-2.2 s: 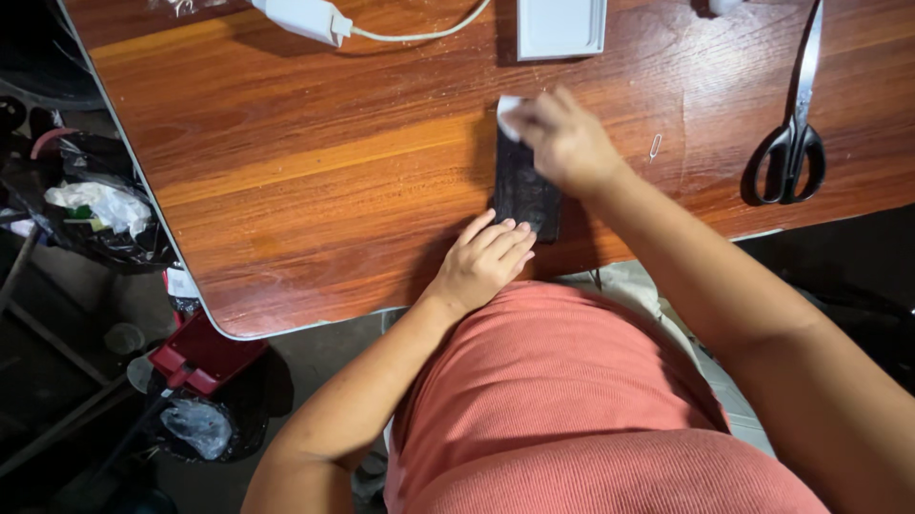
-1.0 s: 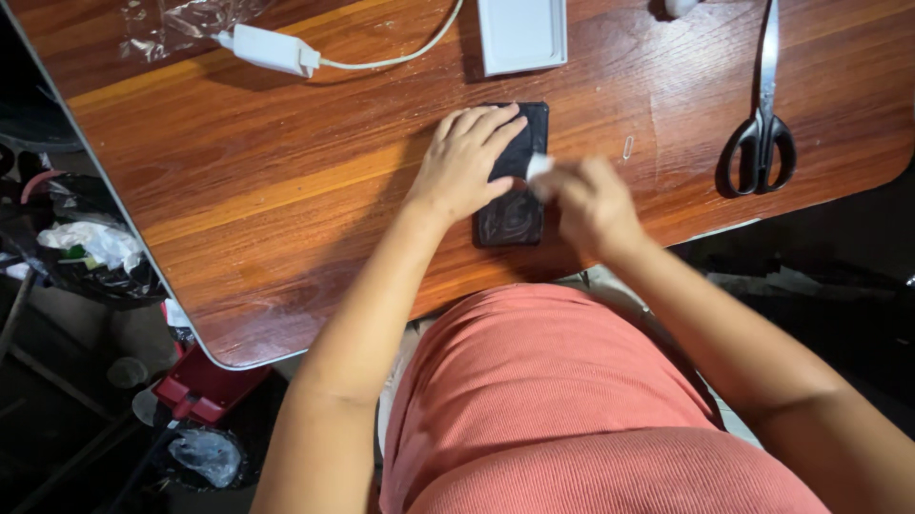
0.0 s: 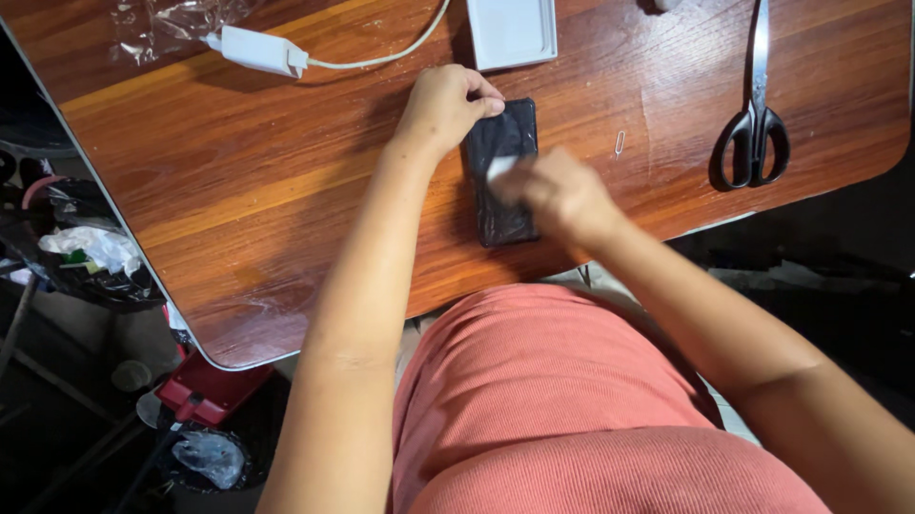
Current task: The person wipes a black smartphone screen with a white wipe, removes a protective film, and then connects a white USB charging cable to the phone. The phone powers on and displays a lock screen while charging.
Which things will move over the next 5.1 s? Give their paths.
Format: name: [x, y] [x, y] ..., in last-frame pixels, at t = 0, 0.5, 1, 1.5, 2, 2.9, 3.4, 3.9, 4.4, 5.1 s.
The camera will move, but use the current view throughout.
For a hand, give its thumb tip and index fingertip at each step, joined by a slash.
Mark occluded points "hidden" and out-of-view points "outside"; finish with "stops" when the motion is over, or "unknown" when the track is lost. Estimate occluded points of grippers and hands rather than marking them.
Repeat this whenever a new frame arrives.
black smartphone: [502, 173] [503, 180] [500, 180] [492, 187] [489, 198] [482, 231] [525, 148] [695, 89] [755, 70] [771, 57]
small white wipe: [502, 173] [482, 155] [499, 111] [555, 83] [534, 112] stops
left hand: [499, 110]/[495, 101] [498, 106]/[494, 101] [477, 82]/[477, 85] [474, 128]/[473, 117] [462, 125]/[462, 124] [455, 180]/[460, 170] [470, 50]/[480, 73] outside outside outside
right hand: [521, 198]/[501, 188] [509, 170]/[476, 155] [527, 125]/[501, 108] [583, 119]/[566, 74] [514, 131]/[505, 114] [509, 173]/[502, 167] [578, 39]/[559, 34] outside outside outside

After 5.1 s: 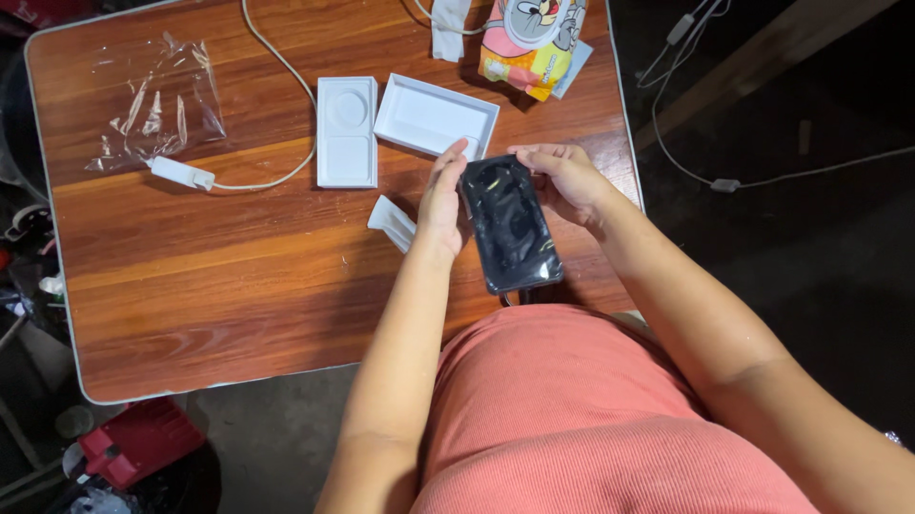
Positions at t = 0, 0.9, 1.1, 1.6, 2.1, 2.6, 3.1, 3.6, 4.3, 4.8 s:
black smartphone: [509, 224] [482, 253] [460, 263] [347, 251] [310, 203] [306, 181] [294, 179] [271, 164] [254, 162] [254, 162]
white charger adapter: [176, 173] [176, 173] [176, 173] [176, 173] [176, 173] [176, 173] [176, 173] [170, 190] [111, 202] [122, 76]
white USB charging cable: [303, 86] [303, 86] [303, 86] [303, 86] [303, 86] [303, 86] [303, 86] [303, 86] [283, 73] [266, 92]
left hand: [460, 156]/[472, 143] [451, 201]/[455, 189] [427, 213]/[431, 200] [303, 222]/[301, 211] [280, 181]/[276, 172] [285, 150]/[268, 154] [234, 154]/[228, 152] [161, 182]/[171, 185] [92, 204]/[112, 190] [71, 72]/[135, 56]
right hand: [523, 152]/[510, 153] [497, 185]/[486, 184] [470, 193]/[460, 192] [366, 188]/[361, 194] [341, 180]/[330, 172] [347, 169]/[344, 160] [339, 165]/[340, 160] [293, 191]/[334, 150] [181, 89]/[177, 90] [207, 205]/[201, 205]

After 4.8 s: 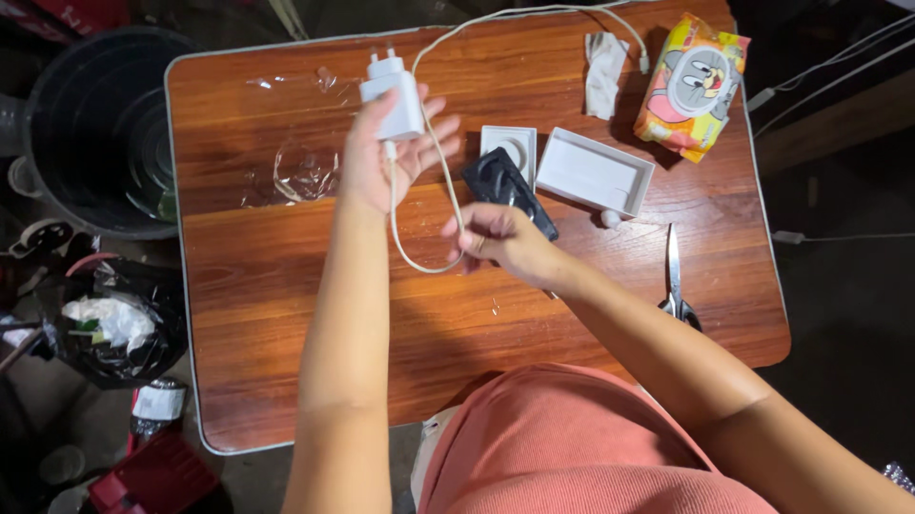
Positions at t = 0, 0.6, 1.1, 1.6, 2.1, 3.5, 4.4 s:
white charger adapter: [393, 104] [490, 263] [477, 246] [646, 178] outside outside outside
white USB charging cable: [429, 128] [526, 187] [572, 198] [777, 384] [831, 297] [834, 141] [805, 138]
left hand: [387, 97]/[419, 87] [484, 276]/[527, 260] [478, 238]/[511, 232] [661, 163]/[682, 167] outside outside outside
right hand: [460, 237]/[447, 236] [553, 34]/[510, 65] [687, 42]/[673, 42] outside outside outside outside

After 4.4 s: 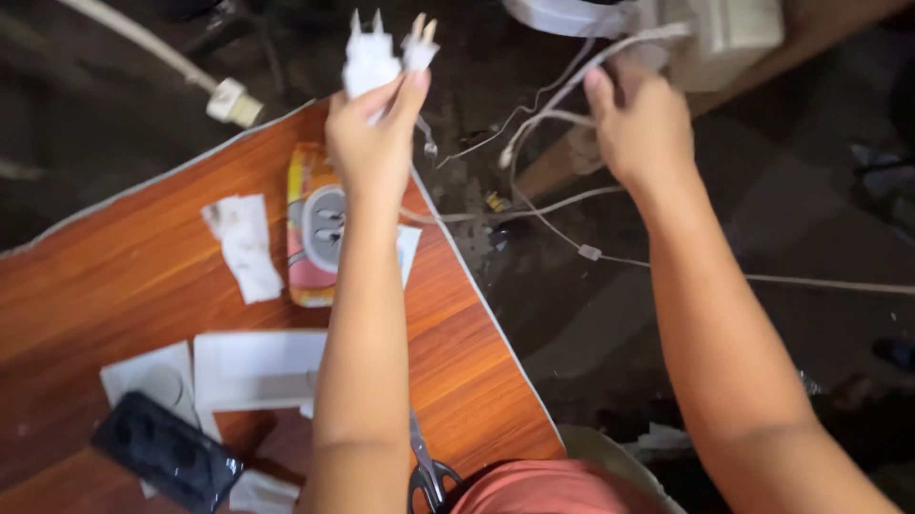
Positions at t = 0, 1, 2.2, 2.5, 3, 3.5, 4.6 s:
white charger adapter: [370, 69] [217, 318] [642, 17] [641, 14] [656, 19] [618, 43] hidden
white USB charging cable: [550, 208] [400, 365] [627, 224] [630, 217] [628, 221] [627, 262] [416, 473]
small white plug with thin cord: [419, 50] [275, 273] [264, 277] stops
left hand: [422, 76]/[402, 69] [252, 315]/[155, 298] [629, 26]/outside [629, 20]/[610, 4] [634, 20]/[614, 13] [561, 61]/[538, 34] outside/[250, 489]
right hand: [589, 70]/[605, 56] [447, 265]/[419, 260] [705, 90]/[752, 37] [718, 85]/[759, 30] [705, 78]/[740, 32] [669, 191]/[681, 150] outside/[271, 497]

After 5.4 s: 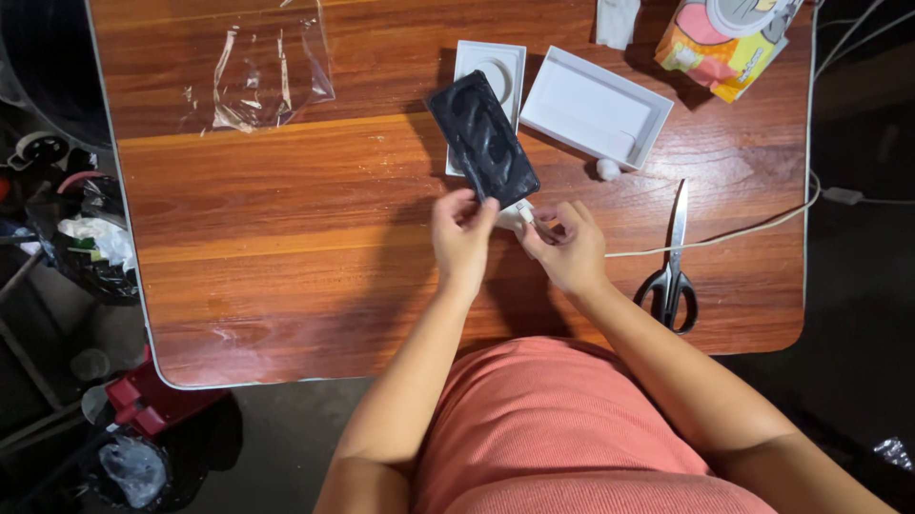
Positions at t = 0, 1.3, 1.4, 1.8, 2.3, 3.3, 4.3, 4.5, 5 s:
white USB charging cable: [708, 243] [716, 228] [717, 229] [725, 230] stops
left hand: [494, 204]/[473, 193] [500, 190]/[504, 185] [499, 191]/[501, 186] [460, 180]/[464, 177] [429, 134]/[433, 125] [437, 121]/[440, 115] stops
right hand: [523, 227]/[535, 218] [529, 212]/[539, 204] [526, 213]/[539, 205] [496, 172]/[536, 130] [470, 174]/[523, 123] stops

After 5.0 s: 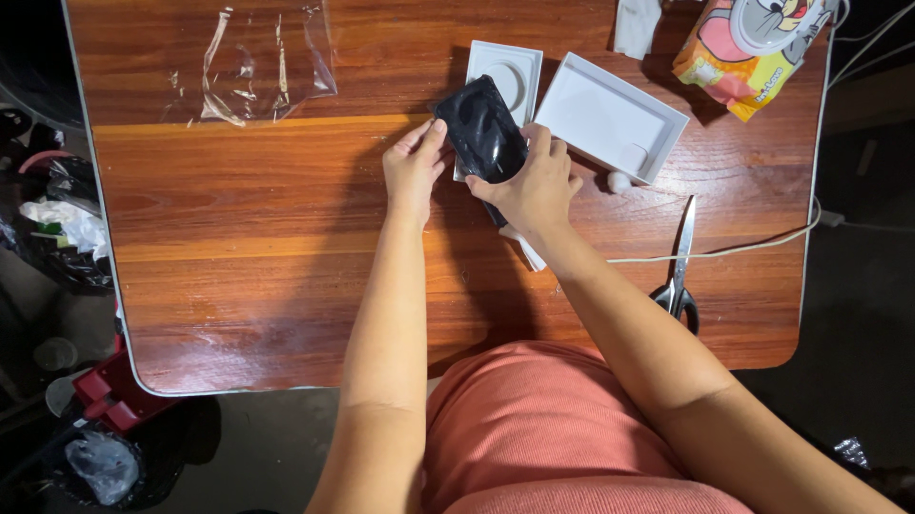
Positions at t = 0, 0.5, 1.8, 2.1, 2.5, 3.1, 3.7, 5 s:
left hand: [440, 123]/[442, 117] [439, 124]/[441, 118] [441, 125]/[442, 119] [440, 125]/[441, 119] [433, 126]/[441, 117] [467, 244]/[468, 229] [468, 274]/[453, 248] [583, 229]/[576, 208]
right hand: [471, 187]/[527, 132] [470, 187]/[527, 132] [471, 190]/[528, 134] [471, 190]/[528, 134] [491, 197]/[547, 140] [538, 285]/[529, 276] [558, 310]/[553, 286] [570, 295]/[576, 282]

